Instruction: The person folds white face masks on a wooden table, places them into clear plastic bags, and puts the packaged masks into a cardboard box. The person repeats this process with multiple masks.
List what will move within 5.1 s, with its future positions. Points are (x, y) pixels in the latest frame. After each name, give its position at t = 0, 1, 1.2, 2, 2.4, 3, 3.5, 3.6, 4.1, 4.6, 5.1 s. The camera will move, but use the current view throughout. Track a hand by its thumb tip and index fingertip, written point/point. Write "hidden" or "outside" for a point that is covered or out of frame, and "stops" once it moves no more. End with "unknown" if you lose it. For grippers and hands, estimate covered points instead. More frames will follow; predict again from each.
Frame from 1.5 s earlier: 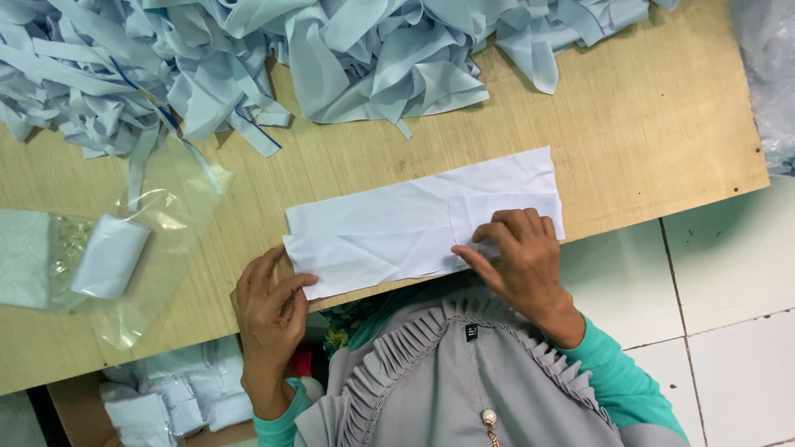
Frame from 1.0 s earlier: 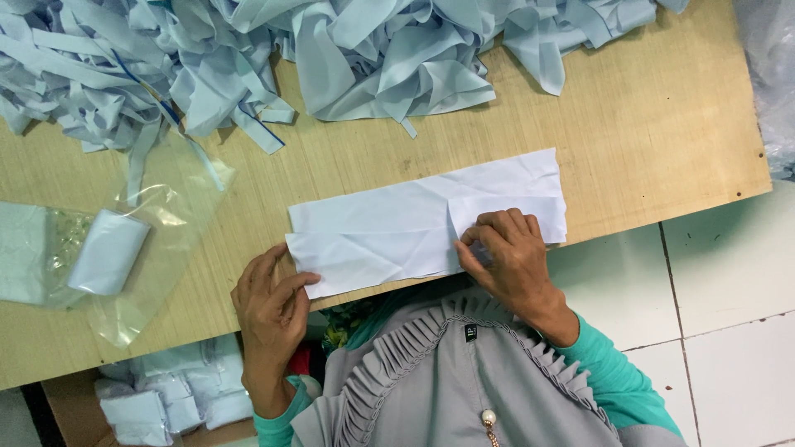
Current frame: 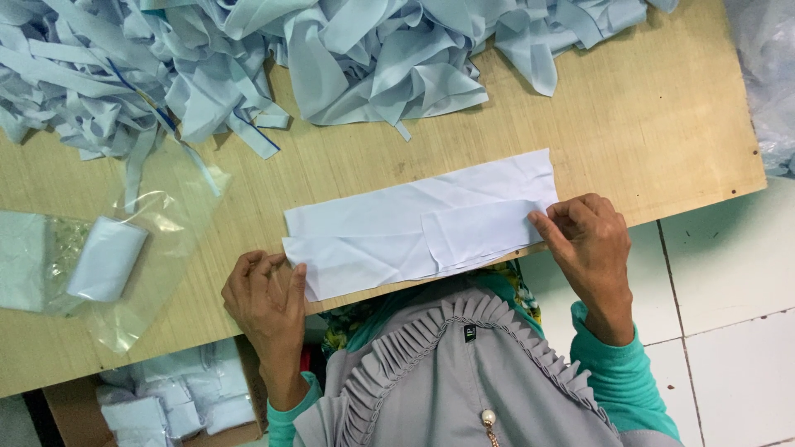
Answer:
white fabric face mask: (420, 225) (427, 227) (426, 224) (439, 221) (440, 220) (442, 219) (451, 217) (453, 216) (456, 216) (419, 223) (358, 227)
left hand: (298, 268)/(281, 259) (309, 262)/(288, 271) (312, 260)/(297, 273) (348, 261)/(340, 262) (356, 252)/(329, 252) (359, 251)/(332, 249) (388, 257)/(366, 257) (394, 262)/(375, 258) (383, 247)/(358, 237) (357, 238)/(340, 239) (275, 226)/(264, 222)
right hand: (533, 218)/(550, 220) (503, 210)/(518, 211) (430, 238)/(431, 232) (373, 243)/(358, 209) (373, 235)/(346, 205) (374, 223)/(345, 195) (382, 226)/(377, 172) (392, 222)/(386, 163) (392, 221)/(371, 166) (434, 187)/(415, 151) (302, 185)/(266, 172)

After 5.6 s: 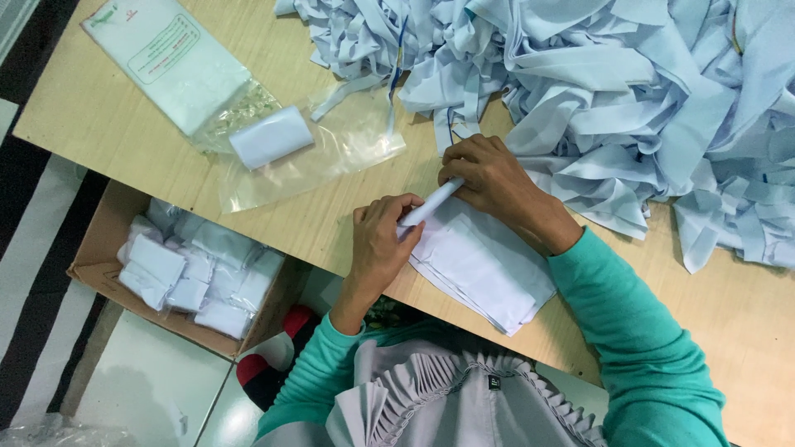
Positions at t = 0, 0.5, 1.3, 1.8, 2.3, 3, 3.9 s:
white fabric face mask: (478, 257) (486, 261) (490, 264) (463, 246) (461, 239) stops
left hand: (424, 224)/(417, 201) (424, 249)/(435, 226) (448, 248)/(435, 232) (425, 209)/(437, 173) (420, 206)/(439, 193) (426, 214)/(428, 197) (436, 223)/(451, 204)
right hand: (448, 189)/(444, 179) (474, 196)/(459, 196) (459, 221)/(451, 191) (458, 200)/(450, 176) (467, 185)/(464, 184) (480, 204)/(471, 194) (483, 207)/(478, 203)

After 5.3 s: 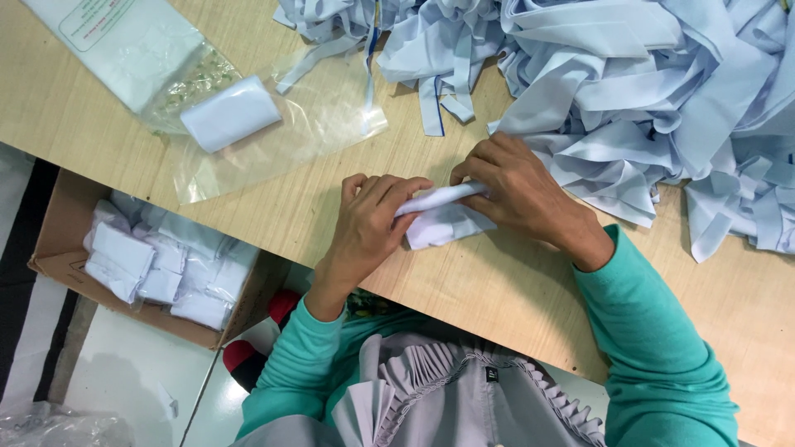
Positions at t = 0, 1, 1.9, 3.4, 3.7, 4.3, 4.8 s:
white fabric face mask: (446, 214) (449, 224) (463, 221) (482, 206) (491, 204) (517, 199) (494, 226)
clear plastic bag: (277, 127) (277, 127) (277, 127) (277, 133) (313, 168) (357, 181) (349, 189)
folded white face mask: (230, 114) (230, 114) (230, 114) (230, 114) (282, 146) (326, 167) (320, 173)
left hand: (421, 214)/(429, 183) (417, 248)/(434, 253) (453, 234)/(447, 215) (387, 164)/(368, 127) (400, 209)/(399, 201) (439, 214)/(431, 207) (425, 206)/(424, 202)
right hand: (461, 203)/(456, 183) (499, 236)/(478, 234) (523, 209)/(502, 193) (493, 213)/(478, 193) (503, 207)/(489, 189) (532, 195)/(518, 183) (501, 221)/(488, 217)

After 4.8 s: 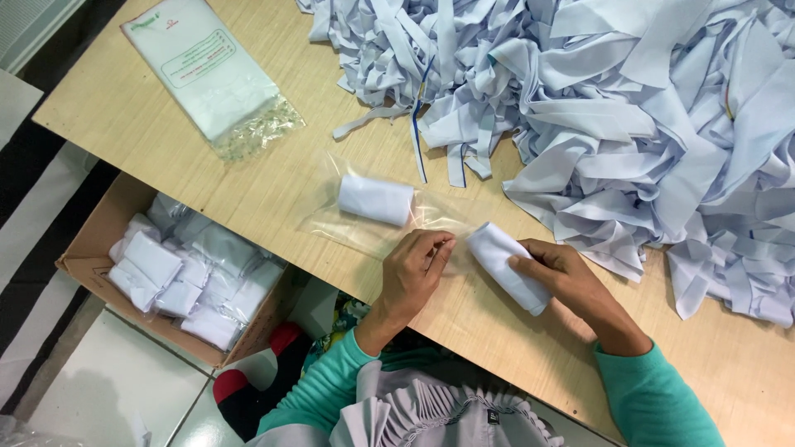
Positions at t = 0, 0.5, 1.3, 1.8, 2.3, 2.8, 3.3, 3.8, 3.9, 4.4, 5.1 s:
white fabric face mask: (508, 267) (492, 262) (440, 257) (438, 260) (415, 238) (403, 228) (381, 221) (365, 213) (356, 207) (329, 185) (338, 186)
clear plastic bag: (396, 216) (389, 216) (383, 218) (394, 224) (399, 221) (400, 215) (390, 210) (380, 203) (379, 202) (367, 197) (374, 202)
folded white face mask: (375, 200) (373, 200) (370, 204) (373, 208) (382, 197) (379, 191) (368, 178) (359, 171) (360, 171) (350, 157) (360, 157)
left hand: (452, 241)/(451, 238) (446, 240)/(448, 234) (459, 250)/(465, 243) (355, 230)/(370, 222) (363, 230)/(375, 215) (361, 235)/(371, 199) (373, 241)/(378, 197) (372, 240)/(376, 193) (373, 241)/(377, 194) (376, 242)/(378, 193) (419, 254)/(394, 200)
right hand: (515, 263)/(503, 260) (491, 253)/(484, 249) (457, 251)/(455, 263) (448, 254)/(428, 242) (437, 243)/(424, 223) (437, 238)/(436, 214) (423, 242)/(410, 213) (418, 245)/(400, 233) (414, 244)/(394, 234) (388, 232)/(381, 209) (445, 212)/(422, 211)

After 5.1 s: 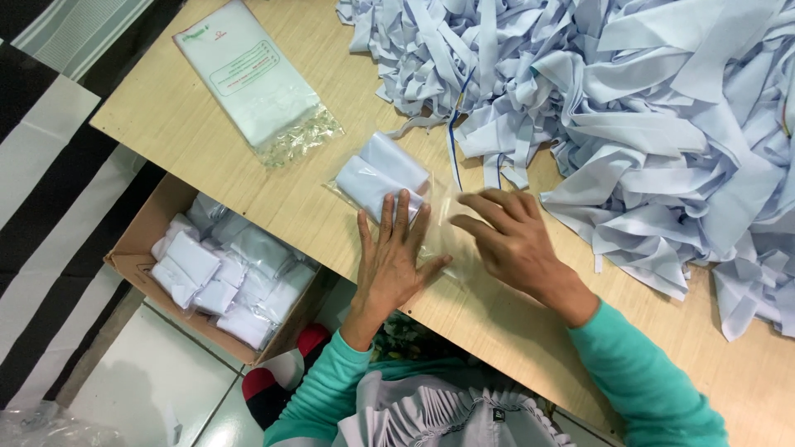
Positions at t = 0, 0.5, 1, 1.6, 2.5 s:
white fabric face mask: (373, 190) (385, 192) (394, 200) (418, 242) (409, 255)
clear plastic bag: (410, 207) (420, 214) (430, 230) (434, 242) (426, 249)
folded white face mask: (396, 163) (410, 169) (423, 179) (454, 237) (444, 247)
left hand: (452, 260)/(427, 206) (442, 286)/(431, 220) (436, 303)/(436, 237) (403, 262)/(415, 270) (378, 246)/(366, 218)
right hand: (481, 218)/(458, 218) (505, 213)/(469, 201) (477, 243)/(462, 241) (472, 233)/(474, 243) (417, 286)/(400, 255)

